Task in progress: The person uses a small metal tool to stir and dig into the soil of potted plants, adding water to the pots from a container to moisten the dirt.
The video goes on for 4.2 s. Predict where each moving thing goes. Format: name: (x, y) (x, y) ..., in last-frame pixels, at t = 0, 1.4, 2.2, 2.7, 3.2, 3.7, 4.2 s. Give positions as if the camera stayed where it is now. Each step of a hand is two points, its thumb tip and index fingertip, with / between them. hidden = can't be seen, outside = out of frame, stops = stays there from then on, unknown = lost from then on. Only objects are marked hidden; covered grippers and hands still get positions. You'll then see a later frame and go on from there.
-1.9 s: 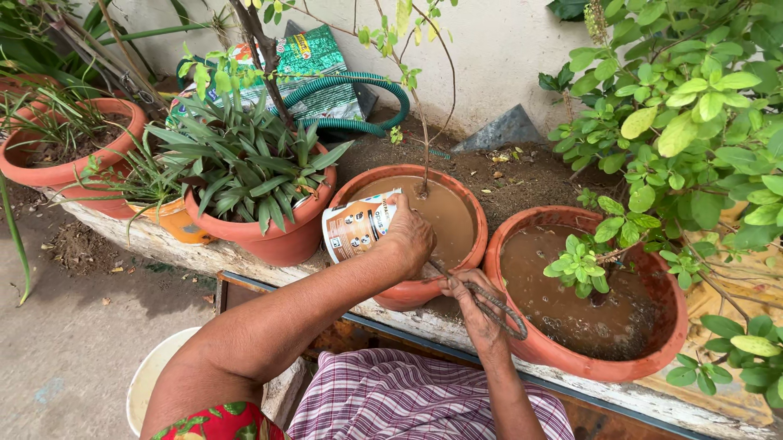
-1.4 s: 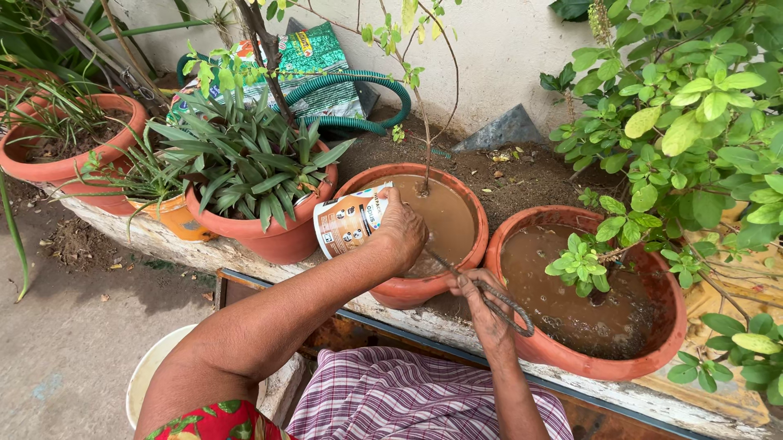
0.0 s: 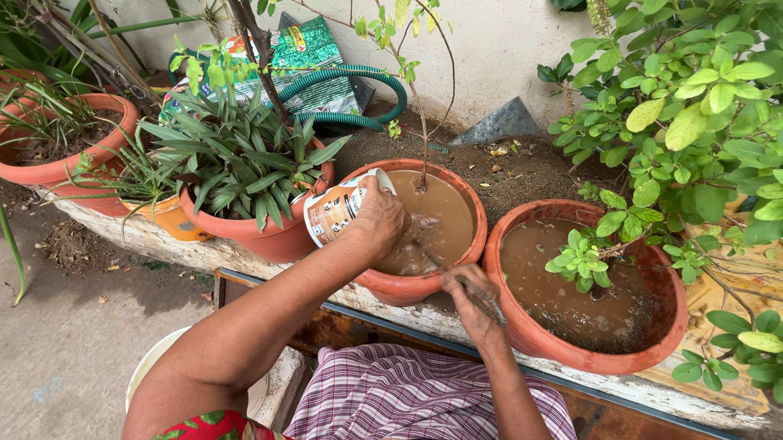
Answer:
small white plastic tub with orange label: (344, 209) (204, 373) (193, 372) stops
metal digging rod with loop handle: (460, 282) (479, 269) (470, 267) (447, 257) (466, 274) (451, 281) (459, 265)
left hand: (388, 228)/(384, 218) (181, 375)/(184, 363) (388, 216)/(379, 193) (381, 212)/(371, 193) (375, 210)/(369, 200) (371, 207)/(360, 205) (374, 209)/(361, 207)
right hand: (449, 272)/(448, 278) (468, 261)/(463, 264) (460, 256)/(459, 260) (442, 252)/(435, 254) (458, 263)/(463, 264) (433, 276)/(431, 281) (448, 266)/(450, 266)

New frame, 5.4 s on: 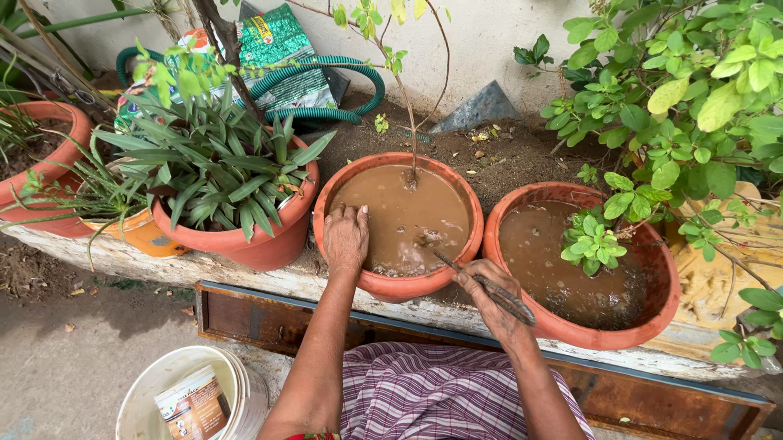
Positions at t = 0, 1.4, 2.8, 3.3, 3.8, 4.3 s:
metal digging rod with loop handle: (477, 280) (460, 282) (488, 274) (487, 266) (470, 231) (456, 267)
left hand: (363, 207)/(354, 210) (360, 221)/(357, 219) (361, 224)/(358, 223) (362, 222)/(360, 221) (361, 207)/(346, 203) (353, 200)/(337, 195)
right hand: (458, 276)/(458, 275) (447, 275)/(448, 277) (476, 265)/(479, 265) (477, 254)/(476, 258) (462, 226)/(460, 237) (447, 257)/(441, 265)

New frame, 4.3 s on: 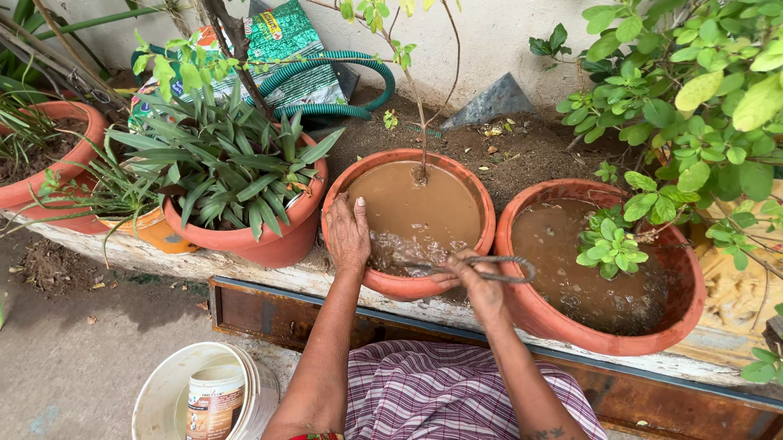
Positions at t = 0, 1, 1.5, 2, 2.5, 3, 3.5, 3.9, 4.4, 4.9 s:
metal digging rod with loop handle: (465, 269) (438, 308) (443, 277) (466, 261) (418, 284) (484, 277) (497, 293) (472, 308) (488, 286) (491, 276)
left hand: (361, 199)/(345, 194) (364, 199)/(351, 197) (365, 200)/(355, 201) (366, 199)/(356, 201) (365, 200)/(355, 203) (365, 199)/(357, 204) (365, 200)/(358, 205) (365, 200)/(358, 204) (365, 199)/(358, 204) (368, 213)/(361, 209)
right hand: (457, 258)/(450, 267) (417, 298)/(416, 297) (434, 265)/(433, 264) (452, 259)/(447, 257) (406, 279)/(404, 274) (474, 270)/(476, 267) (479, 278)/(479, 275) (449, 297)/(446, 299) (472, 279)/(474, 278) (478, 271)/(479, 271)

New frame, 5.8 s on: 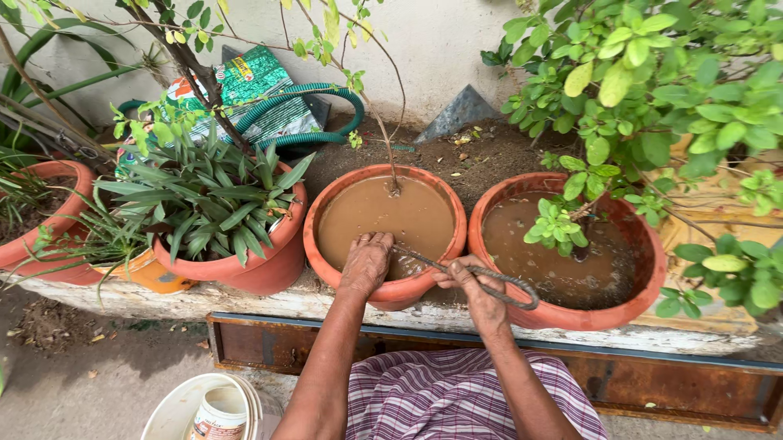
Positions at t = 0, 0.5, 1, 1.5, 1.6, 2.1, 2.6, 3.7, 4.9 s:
metal digging rod with loop handle: (462, 274) (425, 308) (439, 289) (434, 271) (433, 280) (433, 286) (442, 280) (452, 279) (440, 269)
left hand: (386, 249)/(392, 238) (386, 253)/(392, 237) (383, 239)/(370, 225) (394, 260)/(378, 232) (396, 259)/(380, 235) (378, 245)/(375, 246) (367, 232)/(363, 238) (374, 231)/(371, 232) (370, 226)/(365, 227)
right hand: (457, 265)/(446, 264) (413, 307)/(408, 299) (429, 302)/(424, 297) (438, 294)/(426, 285) (438, 292)/(423, 280) (420, 289)/(422, 290) (427, 281)/(426, 281) (432, 281)/(432, 285) (435, 262)/(434, 262)

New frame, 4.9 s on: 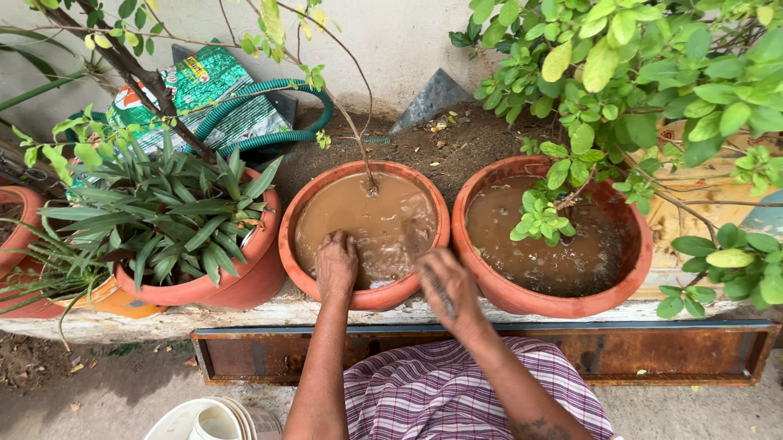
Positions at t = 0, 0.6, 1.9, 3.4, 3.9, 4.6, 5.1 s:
metal digging rod with loop handle: (428, 271) (446, 259) (391, 260) (434, 253) (390, 273) (418, 264) (427, 271)
left hand: (350, 233)/(345, 233) (346, 238)/(342, 232) (299, 235)/(299, 219) (303, 235)/(297, 222) (304, 233)/(302, 220) (306, 234)/(305, 222) (307, 233)/(308, 222)
right hand: (422, 265)/(421, 265) (436, 258)/(438, 257) (385, 260)/(387, 263) (425, 254)/(427, 246) (379, 274)/(380, 274) (410, 262)/(410, 259) (416, 267)/(416, 267)

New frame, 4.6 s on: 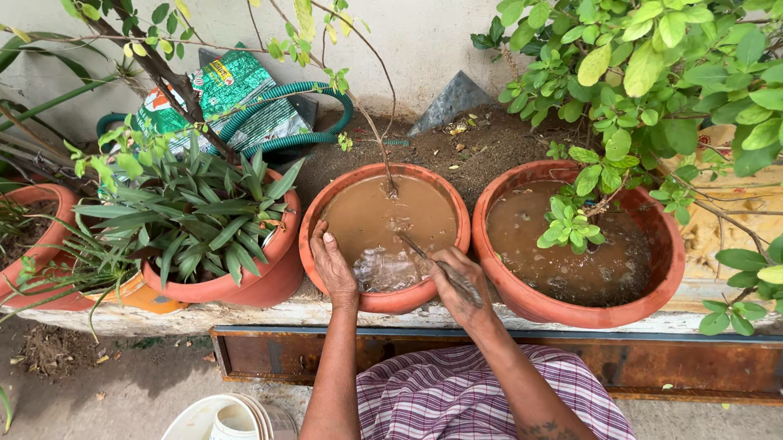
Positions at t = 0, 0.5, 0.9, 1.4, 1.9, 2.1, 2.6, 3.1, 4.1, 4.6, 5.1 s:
metal digging rod with loop handle: (438, 266) (448, 275) (468, 271) (462, 260) (434, 251) (451, 259) (435, 254) (466, 255) (441, 283) (420, 280) (442, 287)
left hand: (326, 234)/(325, 222) (327, 233)/(327, 222) (328, 234)/(329, 222) (327, 232)/(330, 222) (327, 233)/(330, 223) (328, 233)/(333, 224) (328, 235)/(333, 225) (326, 235)/(332, 227) (310, 243)/(316, 226) stops
right hand: (430, 265)/(429, 262) (437, 271)/(436, 270) (454, 268)/(453, 265) (452, 256)/(452, 260) (427, 252)/(427, 248) (443, 256)/(441, 252) (437, 251)/(433, 250) (458, 252)/(457, 247) (425, 280)/(425, 291) (417, 270)/(405, 278) (421, 283)/(414, 287)

